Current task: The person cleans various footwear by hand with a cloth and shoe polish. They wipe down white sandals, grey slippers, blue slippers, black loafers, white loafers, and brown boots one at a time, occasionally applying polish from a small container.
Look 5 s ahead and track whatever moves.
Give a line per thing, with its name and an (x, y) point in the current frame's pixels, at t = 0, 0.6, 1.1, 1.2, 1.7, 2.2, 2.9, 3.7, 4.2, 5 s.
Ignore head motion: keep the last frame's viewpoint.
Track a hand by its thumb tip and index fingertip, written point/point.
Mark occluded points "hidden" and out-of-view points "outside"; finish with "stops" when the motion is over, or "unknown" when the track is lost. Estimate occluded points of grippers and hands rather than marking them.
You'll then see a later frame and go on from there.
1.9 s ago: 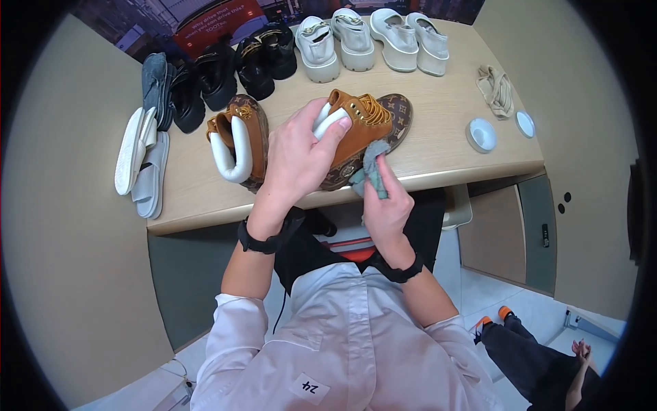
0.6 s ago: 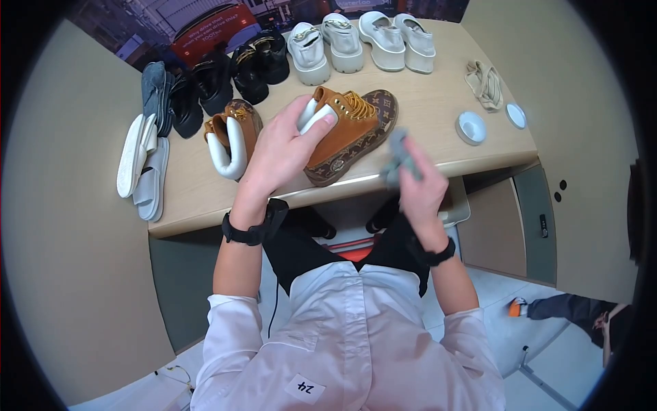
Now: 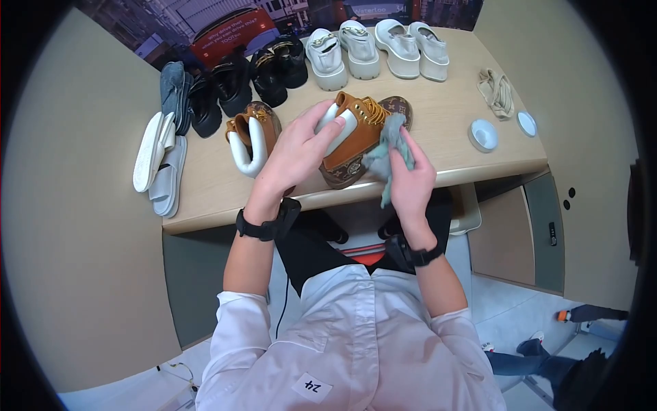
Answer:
brown boot with white collar: (359, 136) (367, 134) (375, 138) (373, 139) (406, 144) (407, 116) (384, 116) (385, 120) (381, 122) (385, 114)
grey-green cloth: (388, 152) (355, 222) (427, 203) (427, 204) (438, 215) (443, 207) (433, 106) (423, 141) (403, 140) (352, 166)
left hand: (340, 120)/(336, 111) (339, 121)/(338, 106) (294, 139)/(368, 110) (296, 142)/(363, 122) (393, 158)/(399, 125) (428, 67)/(385, 60) (419, 63)/(380, 62) (421, 62)/(388, 64) stops
right hand: (386, 152)/(393, 128) (358, 220)/(349, 193) (431, 195)/(424, 178) (431, 196)/(423, 179) (444, 209)/(436, 191) (448, 199)/(441, 183) (439, 96)/(442, 74) (426, 142)/(426, 113) (409, 149)/(412, 119) (371, 189)/(350, 171)

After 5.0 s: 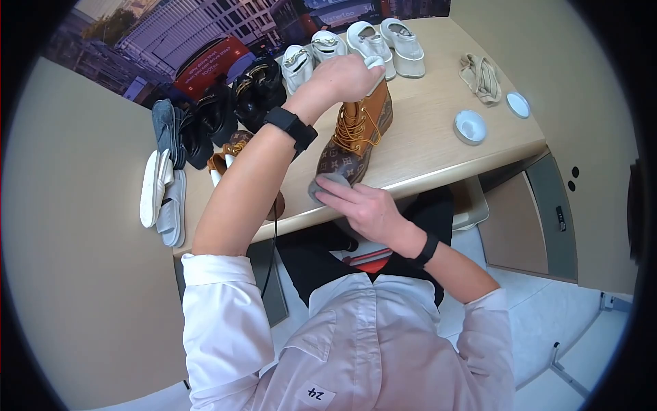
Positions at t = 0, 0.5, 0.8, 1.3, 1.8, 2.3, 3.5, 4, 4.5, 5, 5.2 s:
brown boot with white collar: (359, 125) (356, 127) (355, 128) (354, 129) (354, 125) (349, 130) (348, 129) (348, 127) (348, 130) (347, 134) (354, 139)
grey-green cloth: (326, 186) (333, 185) (367, 171) (353, 170) (342, 164) (383, 115) (374, 221) (424, 203) (456, 73) (446, 89) (446, 89)
left hand: (382, 68)/(354, 77) (379, 65)/(349, 70) (375, 66)/(349, 73) (375, 67)/(347, 69) (368, 69)/(346, 69) (371, 65)/(342, 70) (371, 66)/(338, 70) (376, 69)/(339, 69) (372, 86)/(343, 76) (368, 88)/(350, 76) (382, 107)/(370, 88)
right hand: (350, 205)/(324, 192) (358, 202)/(333, 192) (386, 183)/(364, 171) (382, 188)/(363, 169) (367, 180)/(342, 162) (388, 111)/(383, 92) (381, 212)/(375, 185) (427, 191)/(417, 169) (448, 67)/(465, 49) (440, 79)/(453, 57) (402, 117)/(400, 54)

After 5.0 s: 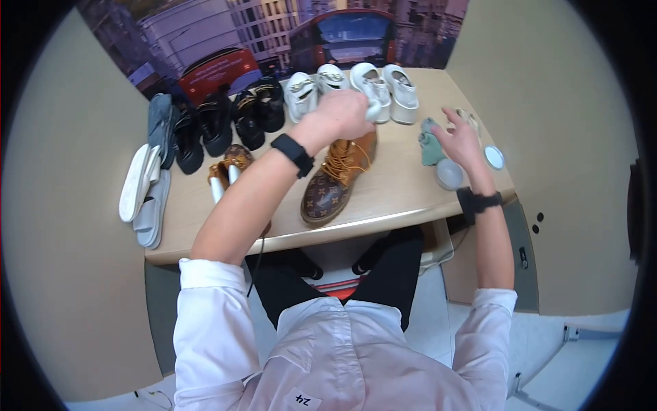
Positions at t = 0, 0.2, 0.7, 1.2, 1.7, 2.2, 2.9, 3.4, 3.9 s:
brown boot with white collar: (342, 167) (348, 173) (353, 174) (331, 179) (315, 171) (393, 159) (468, 77) (459, 77) (469, 91)
brown boot with white collar: (228, 173) (228, 173) (228, 173) (240, 192) (249, 196) (324, 170) (455, 78) (448, 82) (452, 89)
left hand: (371, 130)/(356, 115) (380, 149)/(372, 130) (237, 139)/(221, 118) (236, 185)/(217, 189) (235, 194)/(225, 191) (311, 165)/(292, 163) (460, 60)/(440, 52) (456, 69)/(437, 61) (463, 78)/(447, 71)
right hand: (432, 130)/(445, 111) (397, 160)/(404, 104) (389, 171)/(389, 144) (359, 172)/(372, 165) (332, 169)/(348, 158) (419, 157)/(430, 153) (479, 73)/(482, 79) (465, 75)/(470, 79) (472, 85)/(477, 86)

